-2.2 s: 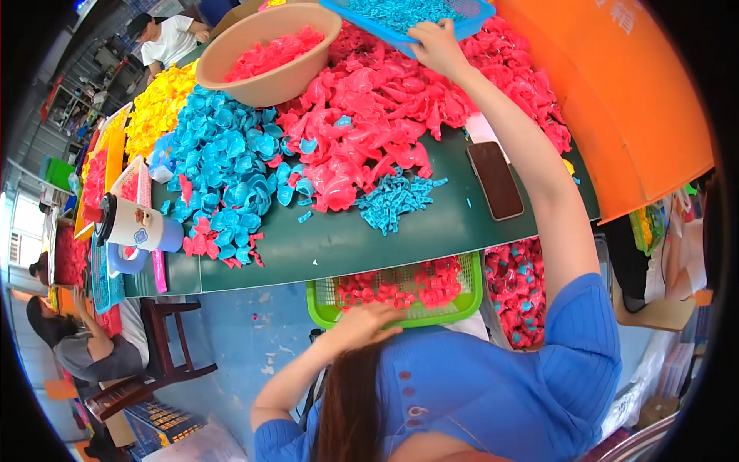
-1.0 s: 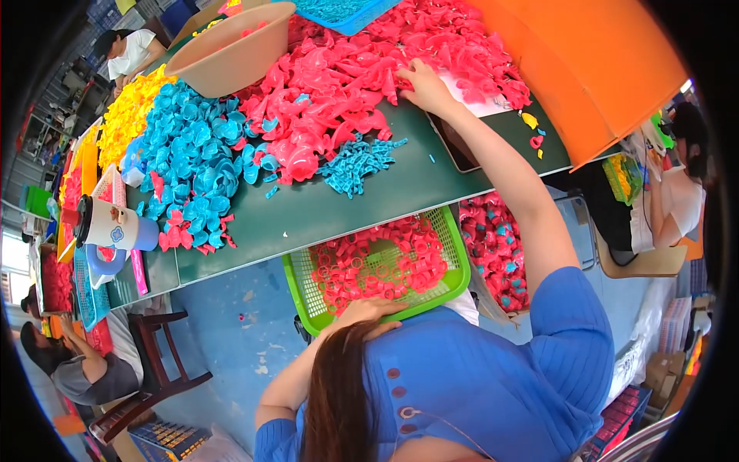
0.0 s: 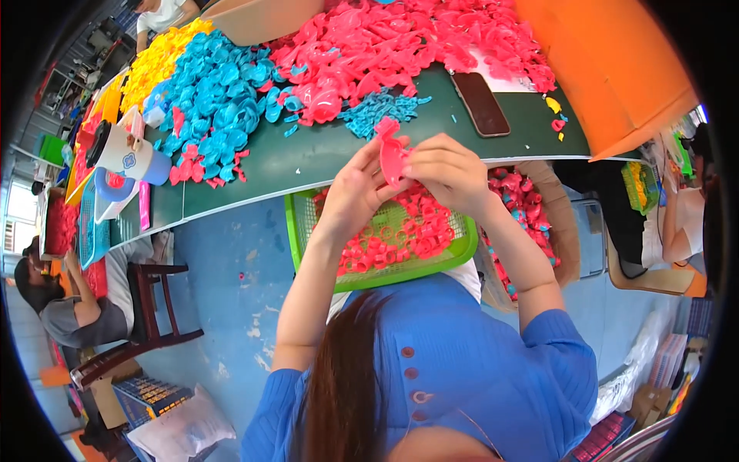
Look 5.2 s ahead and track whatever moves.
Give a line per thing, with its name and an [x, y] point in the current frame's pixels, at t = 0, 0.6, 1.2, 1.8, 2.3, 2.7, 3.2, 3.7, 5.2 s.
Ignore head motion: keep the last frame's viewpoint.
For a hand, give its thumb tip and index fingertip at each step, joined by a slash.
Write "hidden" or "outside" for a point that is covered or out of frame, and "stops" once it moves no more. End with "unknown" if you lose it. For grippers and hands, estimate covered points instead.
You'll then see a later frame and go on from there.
pink toy body half shell: [390, 152] [375, 188] [368, 187] [367, 189] [359, 183] [370, 192] [377, 196] [374, 195] [349, 195]
metal shaft with white tip: hidden hidden hidden hidden hidden [397, 184] [403, 183] [398, 191] [361, 169]
left hand: [364, 159]/[388, 137] [365, 208]/[376, 170] [358, 202]/[365, 175] [355, 201]/[362, 177] [376, 209]/[348, 169] [393, 224]/[356, 176] [400, 227]/[365, 185] [380, 211]/[368, 185] [376, 206]/[339, 184]
right hand: [417, 169]/[411, 167] [399, 207]/[398, 189] [532, 97]/[533, 93] [521, 79]/[521, 78] [476, 97]/[475, 94] [404, 190]/[400, 183] [414, 193]/[413, 184] [408, 200]/[406, 196] [380, 192]/[378, 183]

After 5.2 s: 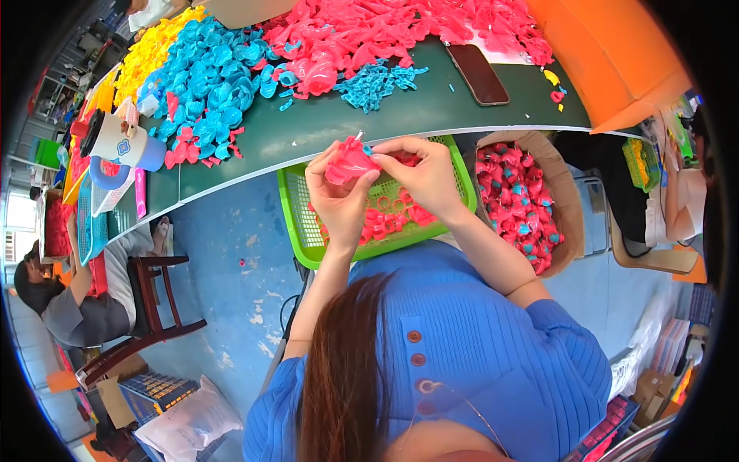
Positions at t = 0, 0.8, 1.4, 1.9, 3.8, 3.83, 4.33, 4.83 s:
pink toy body half shell: [348, 163] [345, 164] [291, 148] [260, 152] [349, 151] stops
metal shaft with white tip: [359, 136] [358, 142] [316, 138] [279, 151] hidden hidden hidden hidden
small blue plastic clip: [367, 150] [367, 155] [310, 150] [265, 158] [371, 168] [372, 168] [367, 164] [369, 159]
blue domed plastic piece: hidden hidden hidden [265, 78] [352, 137] stops
left hand: [376, 173]/[337, 152] [368, 174]/[337, 161] [311, 158]/[285, 140] [242, 166]/[265, 146] [364, 174]/[345, 141] [364, 173]/[345, 141] [361, 168]/[343, 138] [357, 166]/[346, 140]
right hand: [379, 159]/[377, 151] [378, 179]/[371, 161] [328, 152]/[317, 144] [280, 96]/[275, 91] [369, 135]/[370, 128] [368, 135]/[370, 128] [366, 135]/[365, 127] [366, 139]/[364, 129]

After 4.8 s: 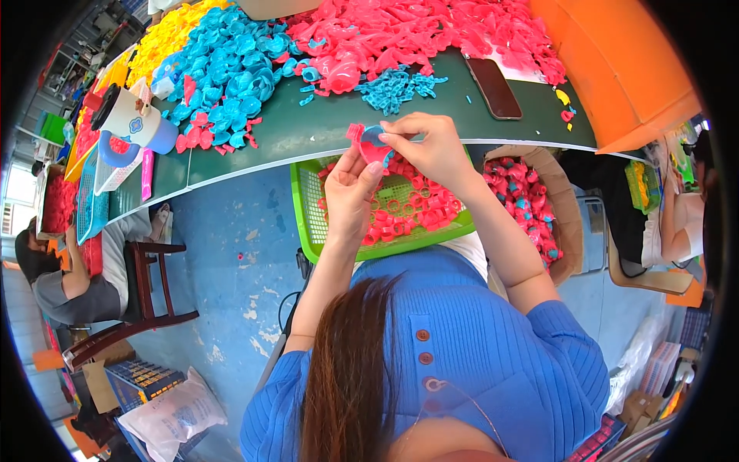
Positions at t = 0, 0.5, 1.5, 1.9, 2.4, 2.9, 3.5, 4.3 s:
pink toy body half shell: [368, 147] [368, 144] [337, 147] [353, 149] [359, 152] [372, 153] [380, 163] [379, 162]
metal shaft with white tip: hidden hidden [352, 155] [356, 157] [360, 160] [365, 167] [376, 173] [373, 170]
small blue plastic clip: [388, 159] [384, 160] [335, 150] [343, 147] [348, 150] [359, 150] [369, 153] [366, 154]
blue domed plastic piece: [373, 135] [381, 137] [357, 139] [374, 147] [377, 150] [387, 161] [393, 171] [390, 170]
pink toy body cover shell: hidden hidden hidden hidden [444, 87] [437, 101] [381, 142] [377, 146]
left hand: [377, 164]/[366, 139] [376, 163]/[353, 131] [335, 152]/[335, 130] [341, 150]/[357, 132] [345, 152]/[363, 136] [352, 155]/[376, 141] [363, 158]/[379, 145] [360, 157]/[375, 146]
right hand: [387, 139]/[385, 129] [391, 137]/[392, 136] [344, 74]/[338, 60] [386, 35]/[389, 24] [436, 88]/[441, 79] [435, 120]/[431, 95] [384, 154]/[379, 131] [381, 159]/[376, 136]

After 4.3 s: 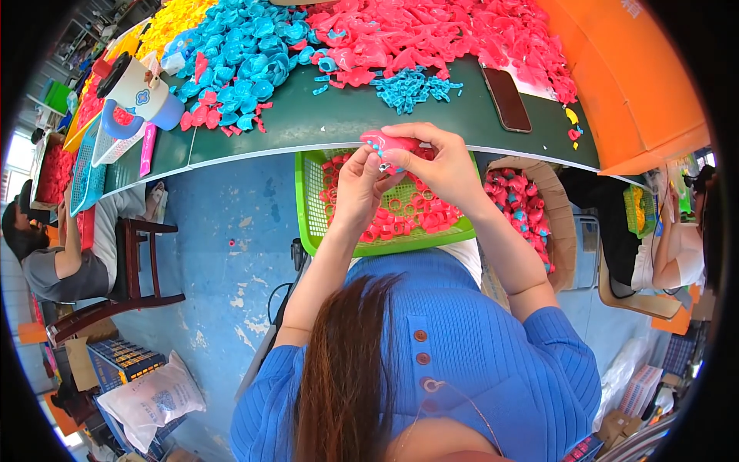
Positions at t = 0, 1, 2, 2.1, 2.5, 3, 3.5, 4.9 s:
pink toy body half shell: [390, 159] [405, 167] [388, 158] [392, 161] [401, 164] [401, 167] [448, 179] hidden
metal shaft with white tip: [383, 166] [368, 153] hidden hidden hidden hidden hidden hidden
blue domed plastic piece: [401, 169] [399, 157] [384, 153] [389, 157] [397, 159] [398, 163] [443, 173] hidden
pink toy body cover shell: [390, 143] [411, 147] [393, 145] [397, 149] [406, 151] [407, 154] [454, 168] hidden
pink plastic ring: hidden hidden [404, 187] [414, 161] [430, 162] [427, 165] [467, 176] hidden
left hand: [371, 153]/[386, 143] [394, 171]/[387, 138] [392, 170]/[377, 139] [396, 174]/[383, 142] [406, 180]/[392, 144] [410, 186]/[397, 149] [450, 188]/[441, 161] [543, 312]/[592, 270]
right hand: [393, 156]/[390, 133] [409, 180]/[412, 142] [405, 198]/[403, 193] [417, 182]/[416, 173] [434, 167]/[436, 142] [431, 173]/[427, 160] [457, 180]/[463, 167] [529, 223]/[533, 228]

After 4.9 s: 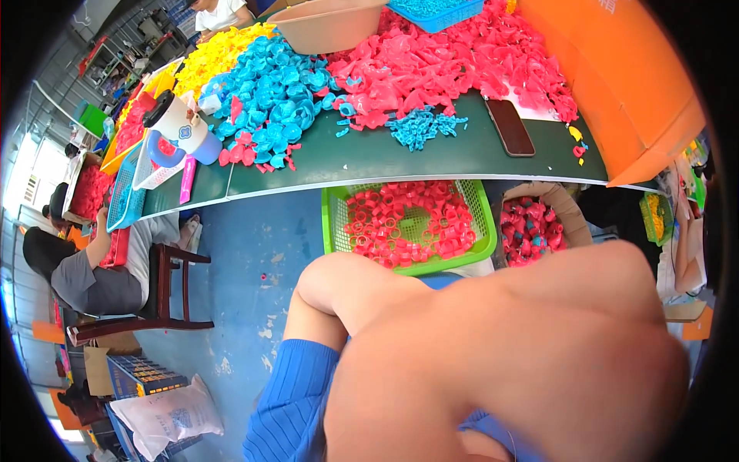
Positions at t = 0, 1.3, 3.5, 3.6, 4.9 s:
pink toy body half shell: hidden hidden [395, 192] [395, 192] [391, 210]
metal shaft with white tip: hidden hidden [419, 205] [420, 205] [375, 185]
small blue plastic clip: hidden hidden [415, 170] [415, 170] [391, 190]
left hand: [487, 261]/[519, 221] [337, 201]/[389, 162] [416, 206]/[379, 162] [417, 207]/[378, 162] [393, 190]/[404, 212]
right hand: [546, 247]/[550, 252] [558, 203]/[561, 199] [427, 179]/[421, 168] [428, 179]/[422, 168] [406, 191]/[399, 185]

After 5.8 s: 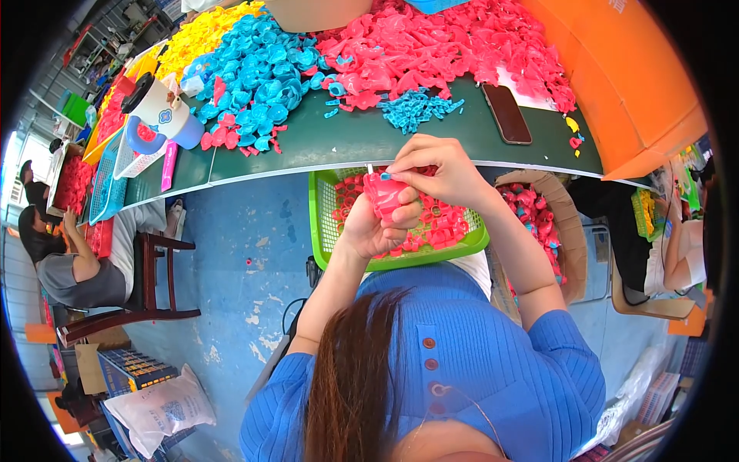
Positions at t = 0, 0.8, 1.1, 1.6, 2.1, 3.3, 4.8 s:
pink toy body half shell: [385, 195] [387, 197] [385, 197] [374, 192] [378, 194] [389, 191] [408, 169]
metal shaft with white tip: [371, 169] [373, 171] [372, 171] [362, 164] [366, 166] [368, 170] [411, 148]
small blue plastic clip: [386, 177] [388, 178] [386, 181] [380, 171] [380, 175] [383, 174] [418, 159]
left hand: [391, 178]/[397, 196] [390, 178]/[402, 200] [390, 179]/[397, 203] [378, 174]/[388, 200] [382, 176]/[393, 204] [389, 175]/[397, 172] [405, 181]/[404, 155]
right hand: [401, 176]/[394, 170] [404, 181]/[396, 175] [401, 183]/[395, 179] [394, 174]/[396, 170] [395, 179]/[391, 176] [395, 182]/[396, 175] [430, 168]/[426, 158]

